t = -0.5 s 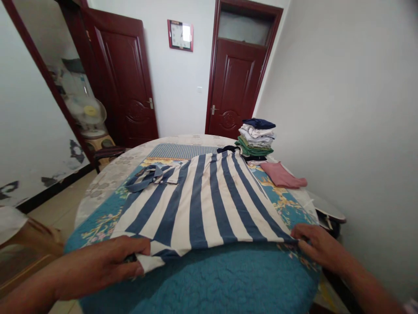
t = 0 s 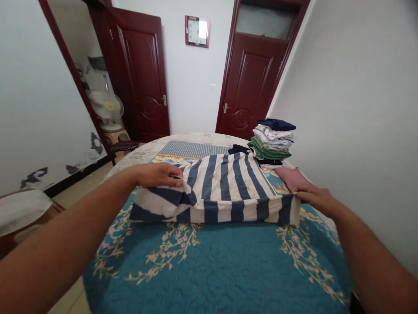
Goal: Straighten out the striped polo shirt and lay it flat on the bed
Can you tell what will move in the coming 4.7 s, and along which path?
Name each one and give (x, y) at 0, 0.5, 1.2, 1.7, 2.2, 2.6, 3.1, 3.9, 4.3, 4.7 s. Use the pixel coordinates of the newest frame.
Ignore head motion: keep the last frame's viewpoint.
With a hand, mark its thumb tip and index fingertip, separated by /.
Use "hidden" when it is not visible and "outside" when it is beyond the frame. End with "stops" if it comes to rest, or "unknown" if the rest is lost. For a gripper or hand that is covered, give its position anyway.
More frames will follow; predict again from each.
blue and white striped polo shirt: (219, 190) (221, 183) (215, 184) (209, 183) (203, 183) stops
left hand: (183, 186)/(179, 188) (194, 166)/(192, 166) (157, 181)/(153, 180) (155, 183)/(147, 185) (153, 183)/(149, 180) (182, 182)/(187, 172) unknown
right hand: (294, 195)/(294, 200) (272, 176)/(271, 180) (272, 184)/(273, 182) (278, 190)/(275, 188) (276, 190)/(272, 189) (277, 192)/(273, 185) (279, 189)/(273, 184) (268, 185)/(265, 181) (271, 178)/(269, 179) (266, 180)/(264, 177)

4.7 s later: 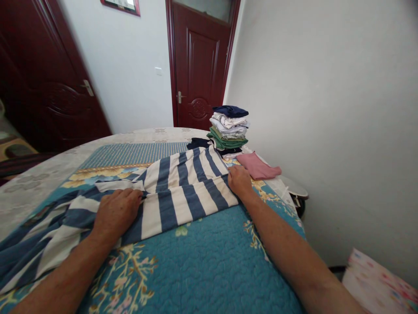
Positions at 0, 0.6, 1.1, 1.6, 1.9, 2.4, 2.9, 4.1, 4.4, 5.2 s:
blue and white striped polo shirt: (150, 198) (152, 195) (148, 199) (154, 205) (156, 204) (158, 202) (156, 204) (165, 198) (170, 197) (169, 196)
left hand: (142, 197)/(142, 197) (170, 219)/(165, 200) (158, 217)/(147, 202) (114, 230)/(116, 215) (40, 256)/(42, 249) (34, 256)/(44, 256) (101, 225)/(112, 212) (90, 221)/(87, 206) (69, 205)/(62, 198) (44, 209)/(40, 212)
right hand: (229, 175)/(227, 172) (188, 204)/(192, 188) (224, 185)/(228, 176) (222, 187)/(221, 177) (200, 221)/(192, 211) (199, 221)/(200, 226) (194, 215)/(190, 209) (133, 203)/(132, 193) (135, 202)/(132, 191) (135, 203)/(128, 187)

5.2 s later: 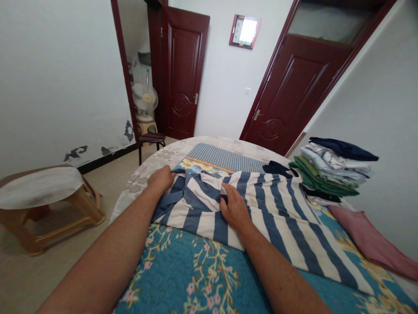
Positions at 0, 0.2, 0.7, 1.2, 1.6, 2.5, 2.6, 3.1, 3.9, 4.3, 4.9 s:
blue and white striped polo shirt: (251, 209) (251, 209) (249, 210) (236, 208) (234, 210) (234, 209) (234, 208) (237, 210) (239, 212) (239, 212) (235, 207)
left hand: (175, 174)/(170, 174) (175, 173)/(171, 172) (213, 196)/(212, 184) (213, 196)/(214, 185) (212, 196)/(214, 185) (211, 196)/(211, 178) (211, 196)/(211, 178) (212, 194)/(215, 181) (234, 186)/(235, 185) (236, 183)/(235, 182) (219, 155)/(220, 157)
right hand: (223, 199)/(222, 184) (221, 200)/(219, 185) (218, 198)/(217, 188) (224, 174)/(222, 171) (226, 181)/(226, 179) (232, 180)/(233, 181) (235, 182)/(235, 182) (242, 187)/(241, 188) (242, 194)/(241, 196) (243, 193)/(242, 196) (244, 191)/(240, 185)

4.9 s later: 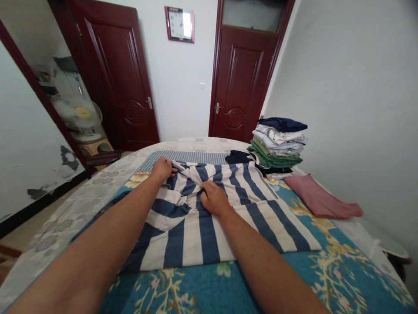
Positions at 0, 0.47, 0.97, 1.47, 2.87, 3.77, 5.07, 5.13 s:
blue and white striped polo shirt: (199, 214) (199, 215) (197, 212) (196, 212) (194, 216) stops
left hand: (171, 162)/(174, 164) (186, 176)/(186, 176) (175, 162)/(175, 164) (166, 159)/(164, 154) (176, 205)/(181, 191) (160, 193)/(164, 182) (163, 182)/(163, 182) (165, 182)/(166, 182)
right hand: (204, 193)/(199, 189) (204, 194)/(200, 190) (204, 194)/(199, 185) (204, 194)/(200, 185) (201, 184)/(203, 184) (198, 179)/(200, 179) (193, 179)/(191, 169) (189, 181)/(185, 170)

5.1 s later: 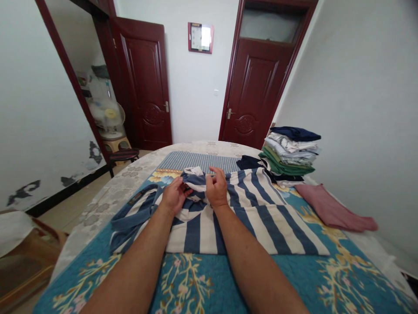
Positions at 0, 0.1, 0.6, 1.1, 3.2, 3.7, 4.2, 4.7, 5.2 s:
left hand: (184, 178)/(184, 179) (186, 178)/(186, 178) (188, 179)/(191, 177) (192, 190)/(192, 186) (169, 167)/(165, 169) (164, 197)/(163, 190) (165, 194)/(168, 188) (171, 185)/(169, 186) (176, 186)/(174, 185)
right hand: (210, 178)/(209, 169) (207, 179)/(204, 169) (207, 180)/(205, 177) (233, 171)/(233, 171) (204, 186)/(202, 181) (192, 195)/(194, 187) (210, 189)/(209, 190) (206, 193)/(206, 193) (211, 192)/(210, 194)

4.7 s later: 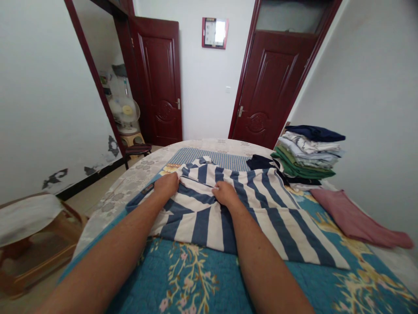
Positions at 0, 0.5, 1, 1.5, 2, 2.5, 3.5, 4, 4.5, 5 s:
left hand: (180, 179)/(178, 180) (184, 180)/(182, 179) (181, 175)/(179, 177) (181, 175)/(179, 177) (181, 174)/(183, 173) (181, 170)/(184, 171) (188, 207)/(191, 210) (175, 208)/(171, 212) (169, 209)/(176, 201) (188, 214)/(195, 203)
right hand: (214, 189)/(214, 190) (219, 189)/(217, 191) (213, 186)/(207, 182) (212, 190)/(211, 189) (218, 191)/(216, 188) (217, 188)/(216, 189) (224, 193)/(219, 191) (219, 215)/(217, 217) (211, 231)/(212, 231) (214, 213)/(207, 209)

